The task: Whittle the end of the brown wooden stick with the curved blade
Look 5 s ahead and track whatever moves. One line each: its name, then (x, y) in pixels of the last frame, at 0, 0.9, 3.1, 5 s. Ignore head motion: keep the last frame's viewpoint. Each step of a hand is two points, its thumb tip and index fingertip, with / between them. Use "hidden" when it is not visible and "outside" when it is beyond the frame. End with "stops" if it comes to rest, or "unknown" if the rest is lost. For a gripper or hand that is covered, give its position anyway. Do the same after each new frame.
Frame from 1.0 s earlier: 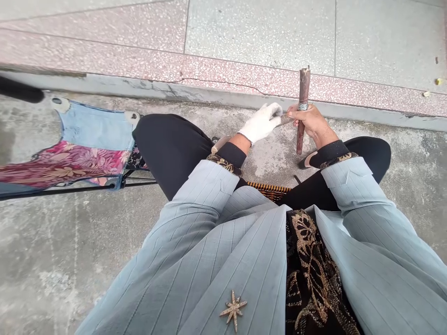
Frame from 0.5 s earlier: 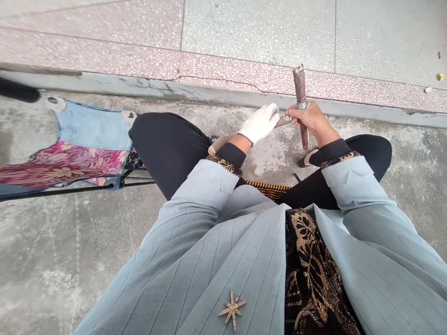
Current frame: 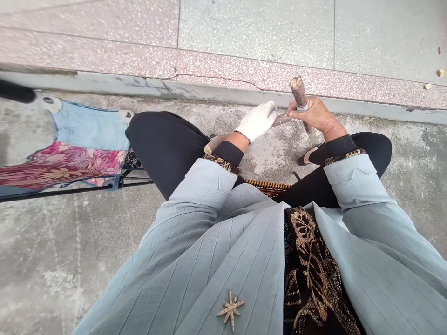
straight dark reddish-brown stick with metal wrap: (303, 107) (293, 108) (295, 110) (292, 112)
bent light brown stick with metal wrap: (256, 128) (258, 123) (267, 134) (269, 137)
left hand: (274, 112)/(276, 114) (267, 102)/(269, 105) (283, 106)/(283, 113) (287, 115)/(288, 112)
right hand: (284, 116)/(291, 113) (276, 110)/(284, 106) (282, 108)/(285, 109) (281, 114)/(285, 115)

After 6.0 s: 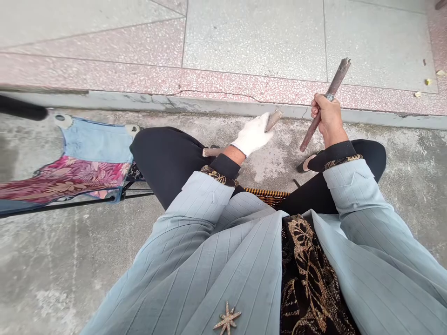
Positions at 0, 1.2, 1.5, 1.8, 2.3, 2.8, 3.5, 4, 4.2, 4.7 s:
straight dark reddish-brown stick with metal wrap: (327, 100) (379, 100) (365, 96) (313, 109) (289, 118) (282, 123) (289, 117) (286, 121) (286, 121) (292, 117)
bent light brown stick with metal wrap: (253, 138) (254, 144) (245, 136) (244, 137) (245, 138) (243, 140) (254, 139) (262, 145) (263, 145) (265, 146)
left hand: (271, 134)/(269, 117) (272, 137)/(275, 122) (265, 133)/(266, 116) (264, 131)/(263, 112) (265, 130)/(261, 111) (265, 131)/(263, 115) (271, 133)/(270, 125) (277, 125)/(276, 128) (277, 124)/(276, 128) (281, 128)/(279, 129)
right hand: (314, 87)/(319, 100) (382, 87)/(382, 92) (353, 89)/(355, 86) (300, 108)/(301, 101) (277, 118)/(280, 119) (274, 124)/(274, 124) (281, 117)/(283, 117) (275, 123)/(277, 124) (277, 122)/(277, 122) (286, 115)/(286, 115)

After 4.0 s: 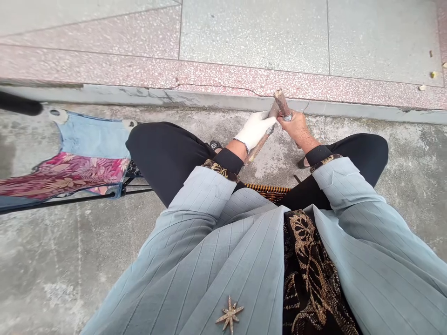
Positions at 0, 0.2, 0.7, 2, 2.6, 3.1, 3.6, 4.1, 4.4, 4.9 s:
straight dark reddish-brown stick with metal wrap: (287, 115) (288, 116) (294, 111) (313, 102) (287, 114) (285, 117) (300, 106) (299, 110) (298, 110) (287, 114)
bent light brown stick with metal wrap: (263, 140) (264, 140) (266, 141) (246, 131) (242, 132) (244, 134) (259, 137) (262, 136) (261, 137) (253, 136)
left hand: (279, 119)/(278, 122) (279, 118)/(277, 122) (282, 123)/(281, 124) (270, 124)/(270, 106) (266, 122)/(268, 109) (270, 123)/(270, 116) (275, 121)/(274, 123) (278, 121)/(275, 126) (278, 122)/(277, 125) (274, 128)/(274, 119)
right hand: (277, 117)/(278, 118) (279, 116)/(279, 116) (288, 109)/(287, 109) (293, 100)/(297, 103) (280, 115)/(281, 116) (274, 119)/(277, 119) (281, 103)/(285, 103) (283, 115)/(289, 113) (281, 115)/(288, 113) (278, 116)/(282, 118)

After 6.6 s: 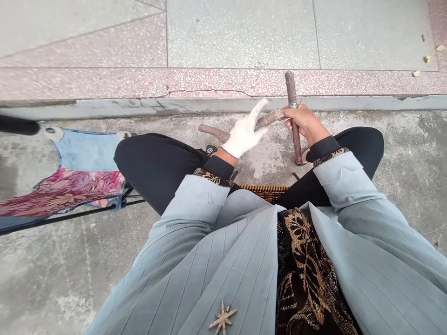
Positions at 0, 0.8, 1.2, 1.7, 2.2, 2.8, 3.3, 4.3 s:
straight dark reddish-brown stick with metal wrap: (293, 112) (287, 121) (292, 113) (293, 117) (290, 117) (284, 126) (290, 116) (285, 125)
bent light brown stick with metal wrap: (243, 133) (253, 137) (252, 134) (247, 129) (238, 127) (248, 130) (254, 128) (250, 132)
left hand: (269, 128)/(265, 100) (277, 144)/(275, 110) (270, 137)/(271, 122) (261, 138)/(270, 125) (256, 139)/(267, 131) (260, 141)/(269, 130) (267, 130)/(268, 115) (260, 140)/(265, 130)
right hand: (279, 111)/(284, 109) (271, 131)/(276, 127) (277, 122)/(281, 117) (284, 124)/(285, 123) (275, 129)/(276, 125) (270, 137)/(276, 132) (274, 116)/(283, 118) (267, 130)/(275, 129)

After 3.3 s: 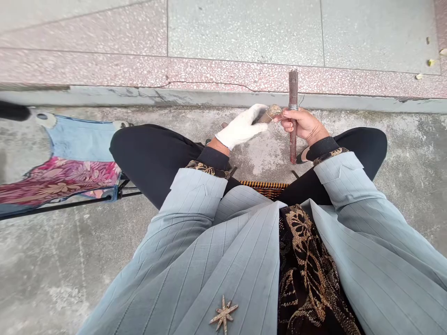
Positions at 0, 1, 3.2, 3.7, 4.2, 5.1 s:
straight dark reddish-brown stick with metal wrap: (293, 113) (287, 122) (295, 113) (298, 111) (298, 110) (286, 122)
bent light brown stick with metal wrap: (256, 124) (251, 128) (257, 136) (254, 137) (255, 139) (255, 143)
left hand: (269, 126)/(270, 111) (261, 137)/(267, 127) (272, 121)/(271, 118) (271, 115)/(270, 121) unknown
right hand: (277, 112)/(286, 114) (269, 126)/(277, 125) (277, 118)/(285, 113) (281, 118)/(290, 114) (278, 111)/(284, 112) (271, 129)/(272, 127)

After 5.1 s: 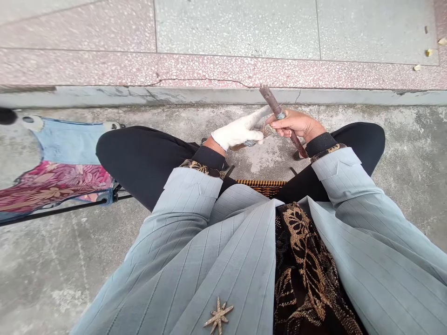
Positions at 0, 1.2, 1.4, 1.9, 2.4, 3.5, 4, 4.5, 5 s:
bent light brown stick with metal wrap: (251, 140) (247, 132) (248, 129) (252, 134) (253, 140) (252, 142) (253, 142) (249, 139) (246, 130)
left hand: (269, 130)/(270, 108) (264, 108)/(263, 103) (258, 105)/(260, 98) (267, 119)/(267, 102) (265, 135)/(274, 117) (268, 140)/(269, 121) (267, 142)/(270, 121) (266, 133)/(264, 126) (259, 110)/(253, 108)
right hand: (266, 126)/(268, 124) (272, 117)/(277, 114) (267, 122)/(272, 118) (264, 111)/(268, 118) (267, 126)/(270, 125) (267, 132)/(270, 130) (270, 131)/(273, 126) (275, 123)/(278, 117) (271, 123)/(276, 121)

